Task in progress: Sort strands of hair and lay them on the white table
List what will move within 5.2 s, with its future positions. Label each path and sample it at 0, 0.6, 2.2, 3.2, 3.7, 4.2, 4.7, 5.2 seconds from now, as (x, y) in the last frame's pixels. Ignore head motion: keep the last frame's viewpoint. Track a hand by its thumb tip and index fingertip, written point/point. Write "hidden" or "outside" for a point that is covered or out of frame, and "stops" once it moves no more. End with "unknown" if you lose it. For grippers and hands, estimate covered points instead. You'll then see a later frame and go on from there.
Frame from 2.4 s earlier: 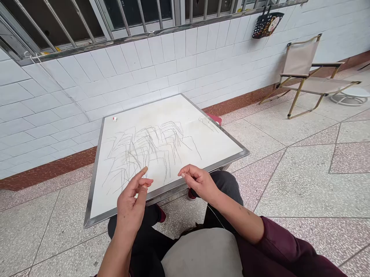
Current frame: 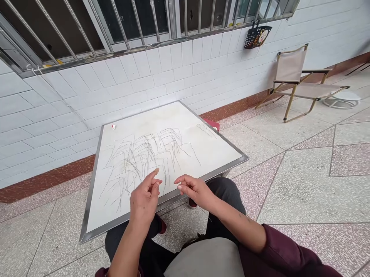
thin hair strand: (175, 185) (192, 155) stops
thin hair strand: hidden hidden (187, 147) (162, 198) (168, 196) (172, 197) (178, 201) (181, 197)
left hand: (158, 181)/(157, 169) (160, 191)/(159, 186) (154, 177)/(150, 172) (155, 190)/(154, 183) (163, 194)/(163, 184) (169, 200)/(167, 182) (171, 209)/(170, 189) (175, 206)/(174, 188)
right hand: (178, 187)/(175, 185) (192, 155)/(190, 156) (192, 149)/(191, 150) (164, 206)/(163, 196) (171, 195)/(167, 190) (175, 194)/(172, 194) (184, 189)/(185, 194) (184, 190)/(186, 194)

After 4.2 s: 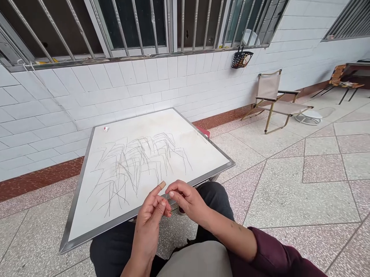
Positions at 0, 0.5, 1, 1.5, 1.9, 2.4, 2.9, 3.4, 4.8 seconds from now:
thin hair strand: (166, 196) (173, 201) (175, 196) (175, 201) (178, 199) (177, 199) (176, 198) (177, 201) (172, 195)
left hand: (164, 199)/(162, 183) (166, 208)/(165, 189) (170, 204)/(169, 188) (172, 207)/(169, 186) (172, 210)/(170, 187) (166, 211)/(169, 188) (162, 210)/(162, 187) (169, 209)/(168, 190) (156, 199)/(152, 185)
right hand: (170, 193)/(167, 194) (179, 189)/(179, 194) (179, 189)/(180, 194) (179, 197)/(179, 201) (181, 192)/(182, 196) (180, 194)/(181, 198) (181, 192)/(182, 197) (179, 197)/(180, 199) (181, 189)/(179, 194)

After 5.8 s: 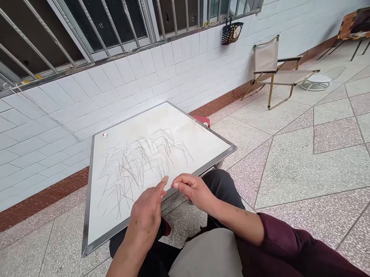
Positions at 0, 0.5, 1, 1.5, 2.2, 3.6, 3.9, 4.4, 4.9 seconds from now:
thin hair strand: (170, 189) (171, 193) (168, 195) (169, 188) (179, 183) (174, 185) (171, 186) (163, 188) (163, 190)
left hand: (159, 196)/(167, 178) (148, 207)/(168, 187) (144, 209)/(161, 191) (164, 192)/(168, 171) (171, 187)/(178, 167) (168, 184)/(167, 167) (169, 180)/(166, 166) (162, 183)/(161, 165) (161, 185)/(163, 170)
right hand: (173, 184)/(173, 189) (173, 189)/(173, 195) (173, 188)/(173, 195) (173, 189)/(168, 192) (180, 186)/(178, 189) (176, 184)/(176, 186) (171, 184)/(174, 183) (163, 188)/(165, 195) (164, 192)/(166, 196)

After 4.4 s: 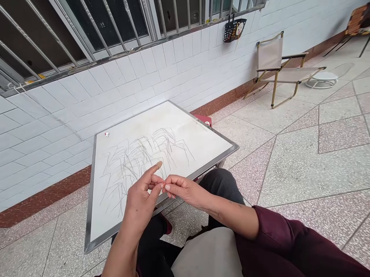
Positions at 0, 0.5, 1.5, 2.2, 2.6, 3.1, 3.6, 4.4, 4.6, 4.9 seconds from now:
thin hair strand: (164, 187) (163, 188) (165, 194) (153, 194) (155, 191) (155, 192) (154, 189) (157, 193) (158, 193) (154, 194)
left hand: (163, 181)/(161, 164) (161, 183)/(164, 169) (160, 187)/(158, 172) (131, 184)/(127, 169) (147, 184)/(142, 169) (145, 186)/(141, 172) (140, 184)/(135, 169) (143, 185)/(138, 173) (141, 187)/(135, 175) (128, 191)/(123, 181)
right hand: (164, 186)/(165, 193) (164, 191)/(167, 194) (168, 199)/(170, 201) (188, 199)/(192, 205) (164, 196)/(160, 198) (166, 198)/(165, 201) (170, 196)/(164, 195) (175, 200)/(167, 197) (178, 199)/(171, 199) (195, 194)/(190, 196)

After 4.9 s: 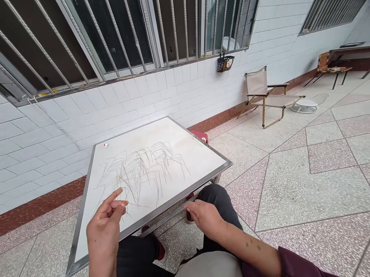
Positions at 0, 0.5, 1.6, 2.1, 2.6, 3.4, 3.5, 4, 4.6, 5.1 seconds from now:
thin hair strand: (149, 206) (159, 207) (185, 154) stops
thin hair strand: hidden hidden hidden (194, 139) (173, 157) (168, 191) (169, 192) (173, 203) (178, 203) (180, 208)
left hand: (126, 200)/(121, 190) (151, 194)/(145, 182) unknown
right hand: (190, 209)/(185, 211) (165, 211)/(162, 215) (188, 152)/(187, 154) (195, 141)/(195, 142) (178, 158)/(176, 159) (171, 191)/(170, 193) (172, 193)/(171, 194) (177, 202)/(177, 203) (183, 198)/(178, 195) (181, 200)/(177, 203)

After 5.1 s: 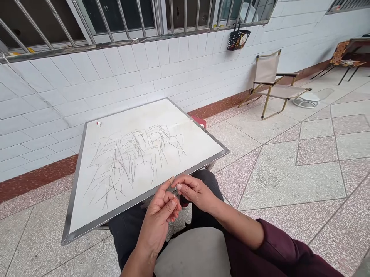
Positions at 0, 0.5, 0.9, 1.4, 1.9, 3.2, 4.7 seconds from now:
thin hair strand: (176, 192) (174, 201) (174, 206) (178, 212) (175, 212) (173, 198) (177, 193)
left hand: (175, 195)/(173, 179) (169, 209)/(168, 184) (172, 215)/(172, 190) (176, 216)/(178, 193) (166, 219)/(166, 193) (170, 198)/(169, 183) (171, 200)/(170, 181)
right hand: (178, 185)/(173, 187) (182, 191)/(178, 198) (182, 196)/(174, 202) (183, 202)/(178, 210) (184, 195)/(180, 203) (180, 198)/(175, 200) (179, 193)/(178, 198)

